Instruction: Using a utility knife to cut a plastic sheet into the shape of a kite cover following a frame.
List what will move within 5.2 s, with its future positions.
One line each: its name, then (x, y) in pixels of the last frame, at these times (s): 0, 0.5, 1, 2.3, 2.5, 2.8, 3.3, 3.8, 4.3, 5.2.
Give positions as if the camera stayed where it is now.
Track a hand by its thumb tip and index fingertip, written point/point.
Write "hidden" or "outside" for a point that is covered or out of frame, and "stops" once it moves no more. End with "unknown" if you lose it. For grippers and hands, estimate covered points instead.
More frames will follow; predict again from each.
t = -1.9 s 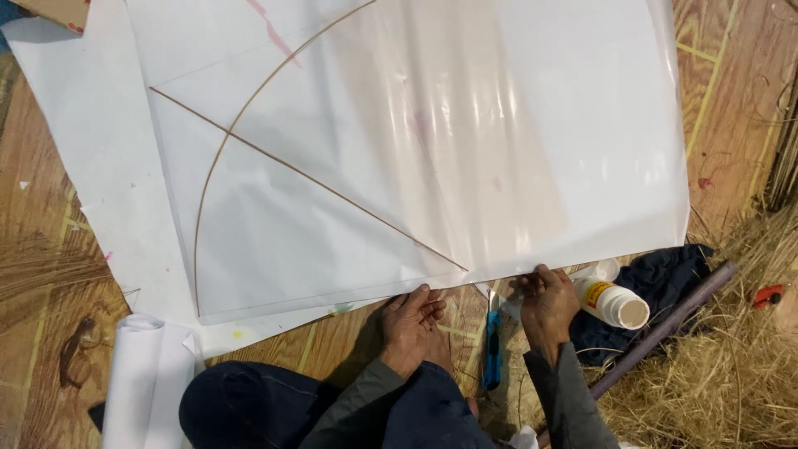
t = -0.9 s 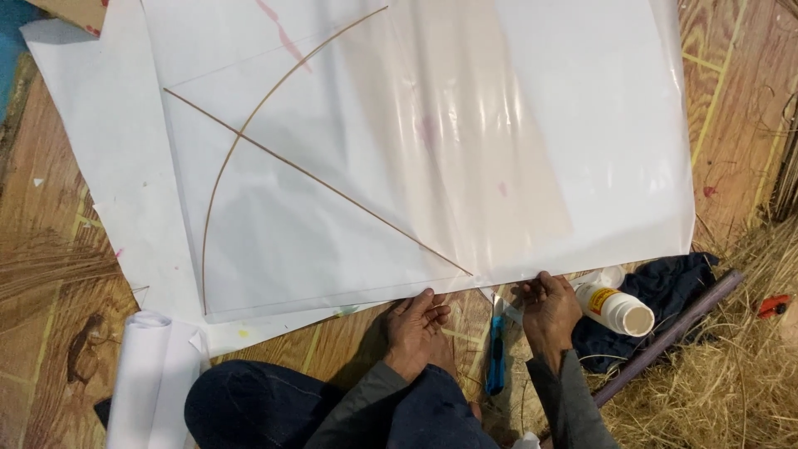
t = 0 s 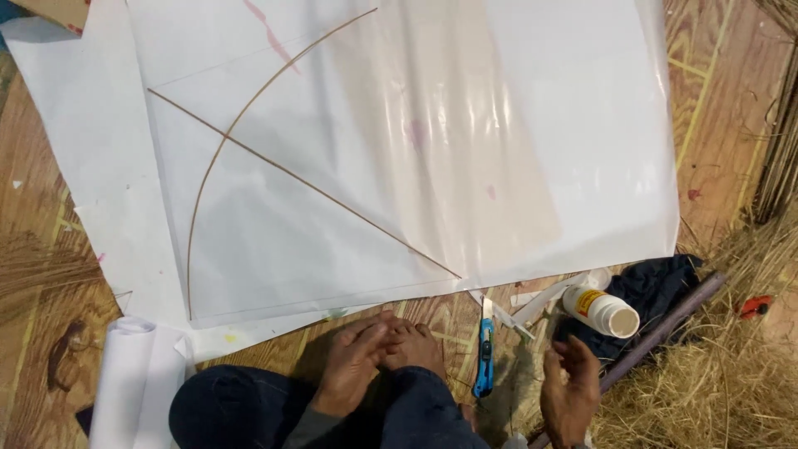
blue utility knife: (485, 349) (485, 349) (487, 346) (526, 274) (519, 247) (522, 169) (698, 50) (708, 48) (626, 15) (401, 19)
translucent plastic sheet: (411, 142) (411, 142) (411, 142) (411, 142) (411, 142) (411, 142) (399, 141) (412, 134) (417, 91) (417, 91)
left hand: (383, 327)/(393, 315) (379, 322)/(383, 306) (366, 301)/(367, 283) (384, 62)/(358, 19) (384, 69)/(359, 23) (383, 69)/(360, 24) (386, 66)/(362, 28) (386, 70)/(368, 27) (386, 71)/(368, 27) (347, 50)/(365, 40)
right hand: (550, 353)/(571, 337) (575, 373)/(591, 365) (485, 359)/(507, 356) (512, 304)/(535, 308) (506, 273)/(517, 267) (512, 203)/(510, 203) (668, 67)/(686, 83) (676, 85)/(697, 74) (606, 51)/(621, 50) (412, 60)/(402, 50)

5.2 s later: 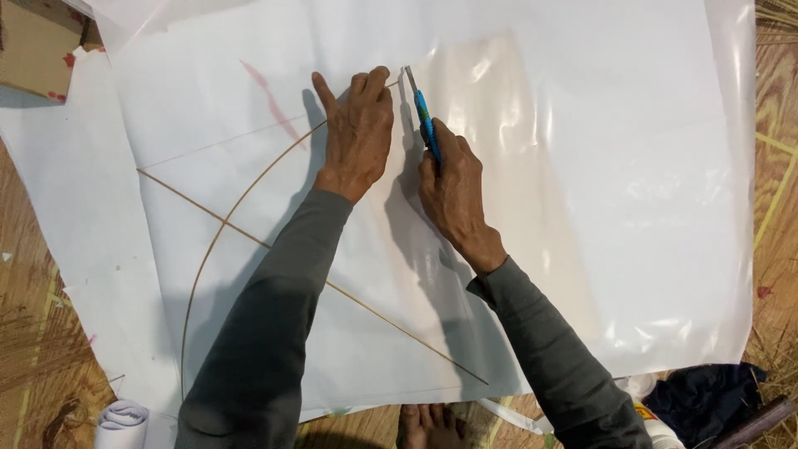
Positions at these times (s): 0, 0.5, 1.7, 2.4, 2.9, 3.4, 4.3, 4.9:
blue utility knife: (424, 118) (427, 113) (472, 203) (502, 201) (435, 127) (421, 114) (419, 116) (416, 119)
left hand: (360, 130)/(380, 122) (361, 110)/(382, 110) (398, 144)/(406, 152) outside (363, 112)/(383, 82) (358, 120)/(393, 76) stops
right hand: (435, 158)/(423, 146) (429, 152)/(419, 127) (494, 246)/(481, 205) (515, 250)/(502, 214) (444, 172)/(432, 153) (434, 158)/(421, 145) (432, 160)/(421, 135) (432, 165)/(420, 140)

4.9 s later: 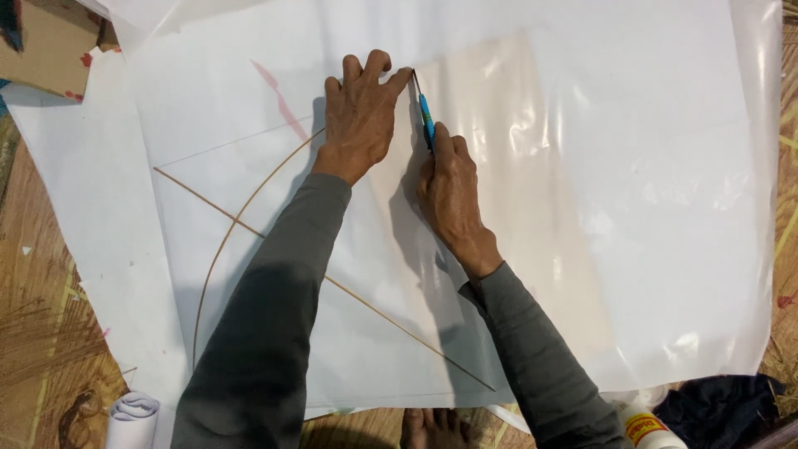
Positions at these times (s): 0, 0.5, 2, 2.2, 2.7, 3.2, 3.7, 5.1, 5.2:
blue utility knife: (426, 118) (433, 135) (448, 185) (453, 201) (456, 220) (460, 230) (459, 232) (472, 277) (474, 282)
left hand: (368, 119)/(404, 77) (369, 120)/(405, 78) (379, 133)/(419, 123) (374, 135)/(419, 120) (372, 134)/(422, 117) (369, 135)/(417, 124) (415, 175)/(431, 177) (414, 183)/(440, 167) (414, 183)/(440, 167)
right hand: (442, 166)/(430, 140) (448, 185)/(434, 162) (461, 226)/(452, 195) (465, 242)/(457, 210) (467, 262)/(467, 226) (471, 271)/(471, 236) (473, 273)/(467, 245) (483, 320)/(480, 287) (484, 325)/(481, 292)

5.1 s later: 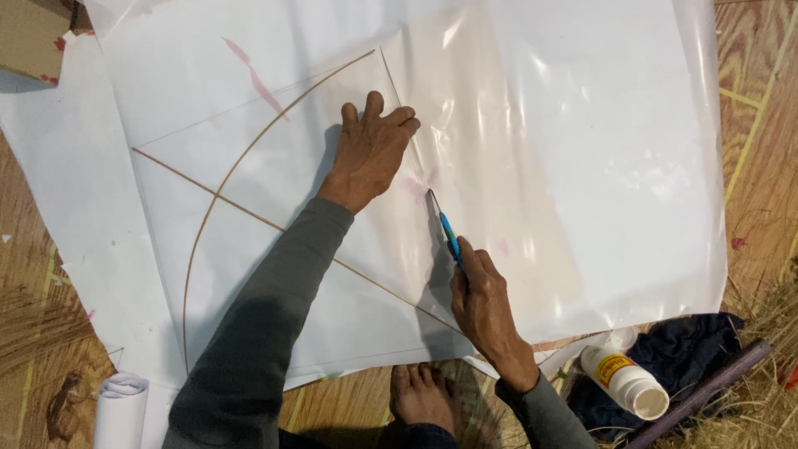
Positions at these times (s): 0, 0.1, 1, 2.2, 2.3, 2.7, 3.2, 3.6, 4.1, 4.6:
blue utility knife: (448, 233) (449, 238) (455, 254) (468, 289) (468, 292) (468, 292) (473, 308) (478, 318) (482, 331) (488, 346)
left hand: (388, 148)/(412, 132) (388, 148)/(411, 131) (401, 185)/(418, 178) (371, 188)/(405, 187) (372, 189)/(407, 186) (391, 223)/(419, 231) (399, 216)/(427, 220) (394, 219)/(431, 214) (392, 220)/(430, 218) (388, 222)/(434, 211)
right hand: (460, 272)/(456, 242) (461, 277)/(457, 247) (467, 292)/(462, 262) (474, 328)/(476, 292) (474, 329)/(476, 294) (473, 331)/(475, 295) (480, 348)/(482, 311) (484, 357)/(487, 320) (490, 372)/(492, 333) (495, 386)/(497, 348)

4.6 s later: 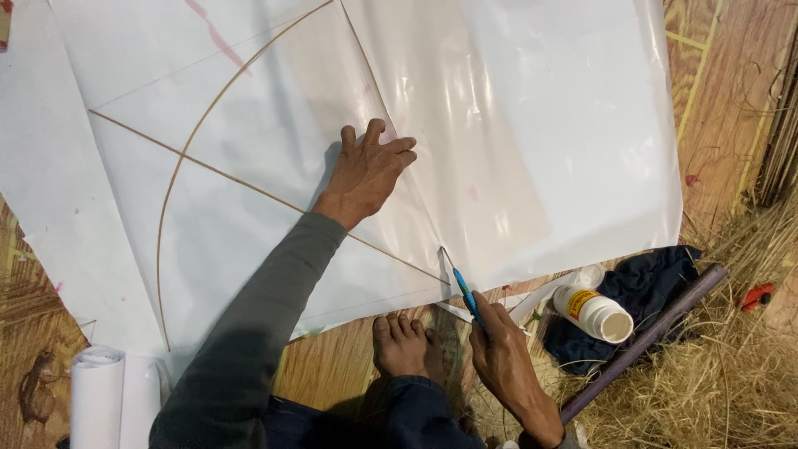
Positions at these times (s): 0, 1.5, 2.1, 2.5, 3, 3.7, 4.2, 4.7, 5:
blue utility knife: (464, 288) (472, 311) (506, 363) (486, 326) (484, 327) (492, 345) (533, 298) (565, 290) (503, 238)
left hand: (359, 175)/(404, 161) (386, 210)/(419, 204) (387, 210)/(421, 201) (393, 211)/(425, 200) (385, 215)/(424, 199) (397, 210)/(425, 202) (384, 213)/(423, 195) (363, 205)/(379, 177) (380, 179)/(380, 144)
right hand: (472, 325)/(472, 290) (482, 348)/(481, 314) (517, 393)/(509, 361) (499, 365)/(492, 332) (493, 361)/(489, 328) (500, 375)/(494, 345) (498, 317)/(498, 316) (516, 293)/(526, 309) (510, 262)/(499, 260)

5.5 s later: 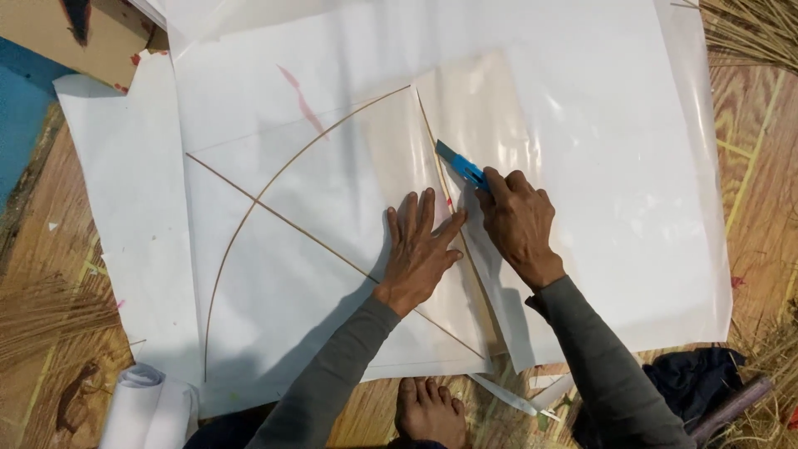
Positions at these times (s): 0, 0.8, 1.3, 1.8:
blue utility knife: (464, 168) (440, 114) (415, 16) hidden
right hand: (483, 192)/(486, 174) (455, 134)/(457, 117) (428, 32)/(439, 22) outside

